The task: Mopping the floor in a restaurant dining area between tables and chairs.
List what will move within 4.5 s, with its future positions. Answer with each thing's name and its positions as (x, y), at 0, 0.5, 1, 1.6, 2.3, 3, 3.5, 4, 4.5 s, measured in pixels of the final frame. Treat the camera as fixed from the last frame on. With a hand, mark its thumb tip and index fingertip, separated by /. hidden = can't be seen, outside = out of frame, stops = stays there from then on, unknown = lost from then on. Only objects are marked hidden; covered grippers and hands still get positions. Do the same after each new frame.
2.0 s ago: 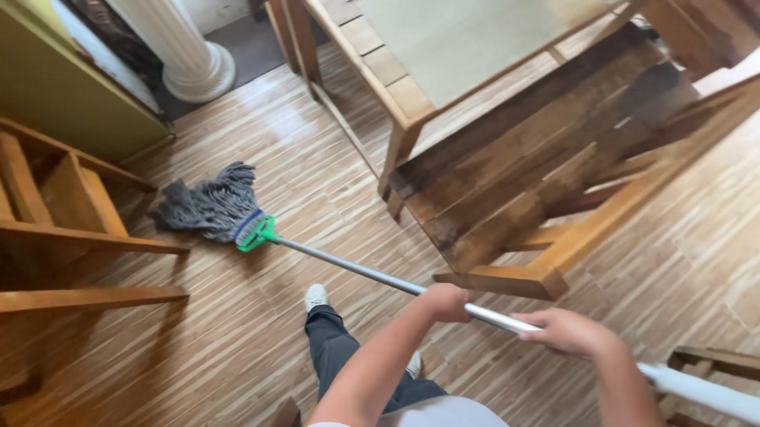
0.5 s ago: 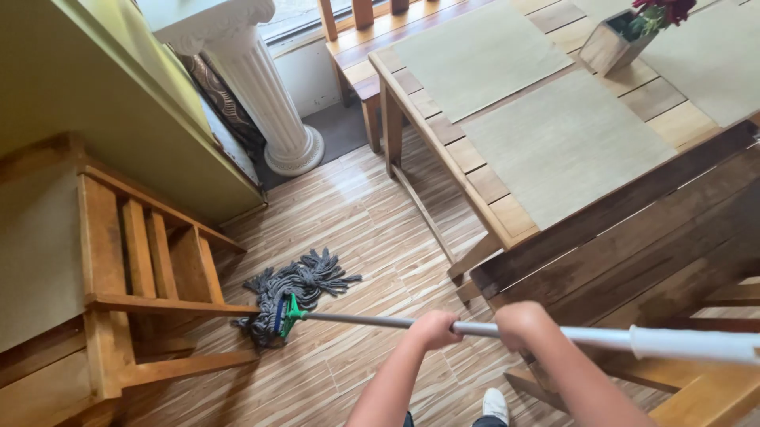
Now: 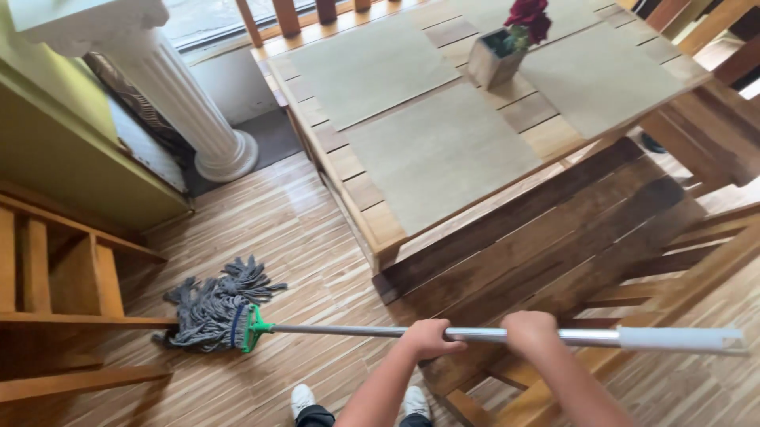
string mop with metal handle: (380, 331) (416, 313) (302, 348) outside outside (362, 378) (284, 398) outside outside
left hand: (458, 346)/(442, 339) (503, 304)/(480, 305) (375, 320)/(361, 323) (227, 390)/(225, 386) outside (445, 358)/(454, 333) (362, 362)/(364, 339) outside outside
right hand: (516, 336)/(514, 337) (565, 290)/(561, 292) (415, 300)/(417, 304) (257, 368)/(261, 372) outside/(236, 426) (530, 319)/(523, 304) (411, 316)/(415, 310) (212, 426)/(220, 424) (201, 398)/(206, 393)

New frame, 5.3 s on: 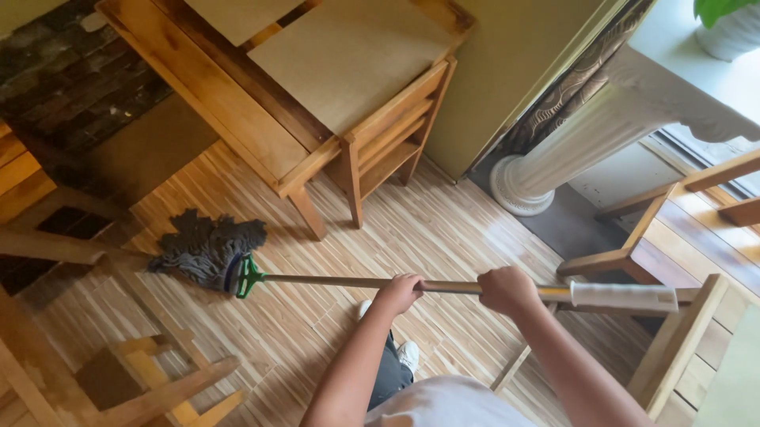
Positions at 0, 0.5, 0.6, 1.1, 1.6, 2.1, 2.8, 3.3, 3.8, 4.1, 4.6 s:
string mop with metal handle: (362, 282) (357, 234) (356, 226) (373, 195) (397, 274) (348, 406) outside outside (356, 347) (327, 387) outside
left hand: (421, 292)/(421, 285) (409, 232)/(411, 229) (409, 225)/(409, 220) (438, 176)/(422, 181) (443, 219)/(429, 232) (382, 345)/(379, 346) outside (341, 370)/(333, 360) (401, 293)/(393, 284) (369, 335)/(362, 325) outside/(270, 419)
right hand: (486, 292)/(486, 291) (474, 214)/(476, 215) (470, 204)/(474, 204) (476, 148)/(478, 150) (468, 178)/(469, 175) (407, 310)/(405, 303) outside (368, 345)/(375, 315) (445, 272)/(448, 252) (407, 326)/(411, 304) outside/(303, 408)

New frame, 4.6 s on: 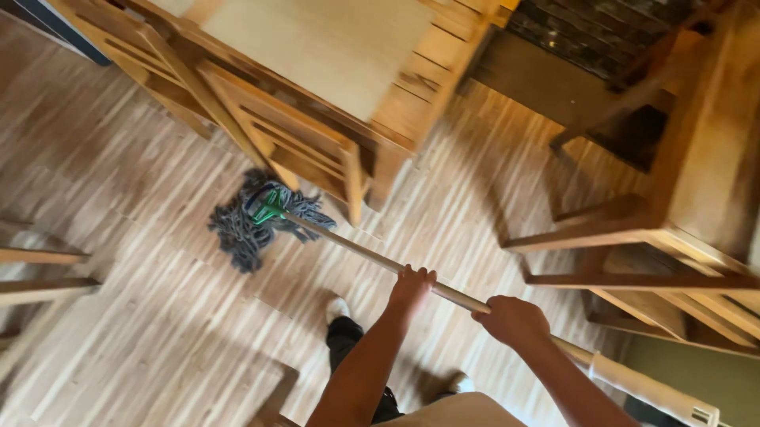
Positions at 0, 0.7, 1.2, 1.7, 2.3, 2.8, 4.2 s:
string mop with metal handle: (374, 257) (240, 194) (355, 263) (407, 285) (264, 226) (108, 187) (216, 248)
left hand: (421, 288)/(428, 278) (292, 225)/(291, 210) (426, 309)/(425, 296) (486, 321)/(482, 317) (330, 252)/(330, 244) (182, 207)/(178, 196) (288, 259)/(289, 254)
right hand: (472, 314)/(490, 317) (304, 231)/(322, 231) (477, 329)/(474, 312) (559, 341)/(571, 342) (360, 253)/(376, 256) (182, 203)/(204, 201) (320, 258)/(332, 258)

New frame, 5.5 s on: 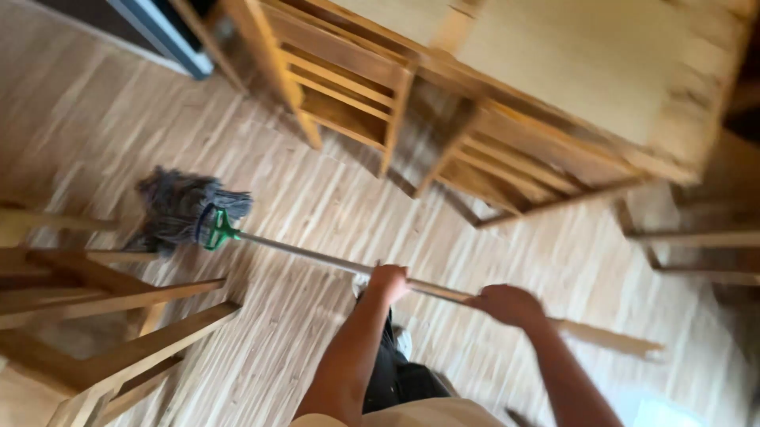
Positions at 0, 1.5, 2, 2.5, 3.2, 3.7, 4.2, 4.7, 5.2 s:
string mop with metal handle: (347, 264) (103, 171) (180, 198) (363, 294) (265, 197) (117, 97) (238, 150) (392, 255) (331, 172)
left hand: (407, 286)/(405, 280) (163, 199)/(158, 191) (240, 223)/(243, 211) (444, 352)/(444, 345) (320, 232)/(326, 228) (170, 126)/(172, 117) (294, 183)/(297, 174) (452, 324)/(450, 312) (392, 226)/(392, 218)
right hand: (466, 301)/(483, 307) (156, 198)/(180, 202) (268, 228)/(295, 244) (499, 408)/outside (352, 250)/(369, 259) (174, 121)/(198, 132) (321, 178)/(342, 199) (523, 380)/(526, 401) (432, 236)/(447, 263)

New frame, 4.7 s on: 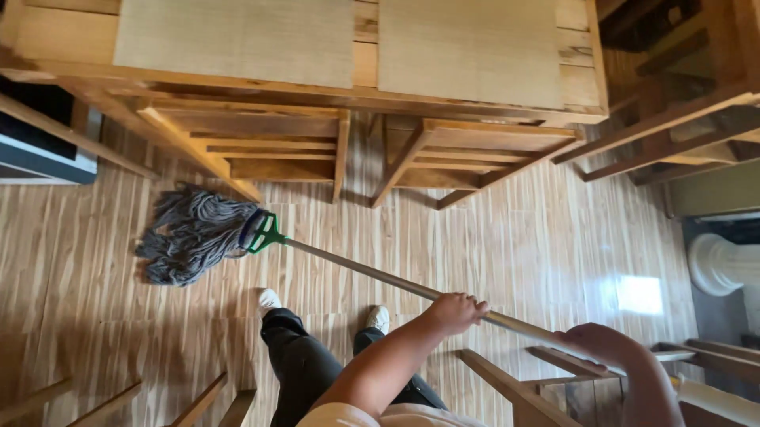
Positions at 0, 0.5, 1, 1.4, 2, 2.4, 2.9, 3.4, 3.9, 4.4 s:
string mop with metal handle: (398, 281) (311, 235) (90, 225) (60, 245) (185, 237) (134, 231) outside outside outside (5, 224)
left hand: (481, 320)/(472, 309) (389, 258)/(385, 251) (165, 226)/(165, 225) (149, 254)/(141, 244) (266, 244)/(266, 241) (221, 234)/(218, 235) (76, 216)/(76, 215) outside (98, 226)/(105, 225) (107, 228)/(118, 227)
right hand: (556, 337)/(565, 351) (436, 257)/(459, 274) (195, 221)/(228, 227) (159, 245)/(194, 250) (296, 236)/(313, 240) (244, 229)/(266, 227) (54, 209)/(89, 208) outside (97, 214)/(129, 217) (115, 218)/(140, 216)

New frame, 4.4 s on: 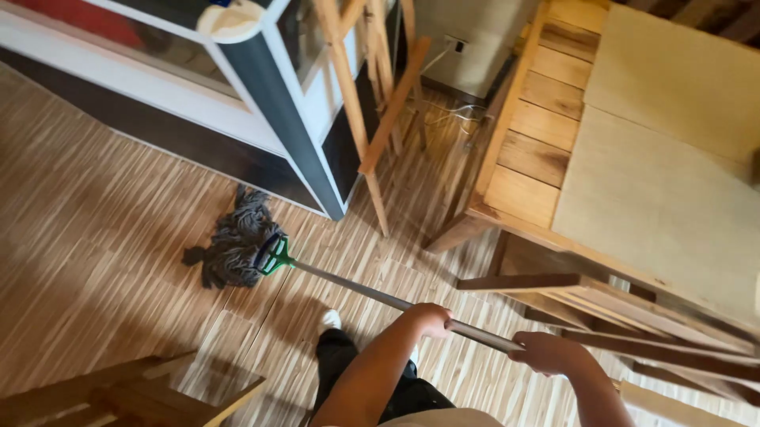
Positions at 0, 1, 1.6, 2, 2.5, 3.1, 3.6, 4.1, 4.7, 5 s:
string mop with metal handle: (382, 297) (193, 224) (290, 258) (391, 308) (329, 256) (186, 231) (319, 280) (420, 314) (244, 261) (138, 275)
left hand: (450, 330)/(447, 325) (255, 241)/(253, 240) (355, 284)/(356, 279) (457, 358)/(459, 350) (384, 281)/(387, 279) (230, 240)/(233, 238) (373, 320)/(369, 314) (487, 357)/(482, 353) (312, 270)/(311, 269) (202, 274)/(200, 270)
right hand: (509, 353)/(515, 351) (268, 248)/(281, 242) (405, 311)/(417, 301) (539, 409)/(546, 406) (433, 305)/(446, 301) (253, 256)/(257, 255) (422, 333)/(424, 325) (579, 399)/(573, 388) (329, 286)/(343, 278) (207, 288)/(219, 281)

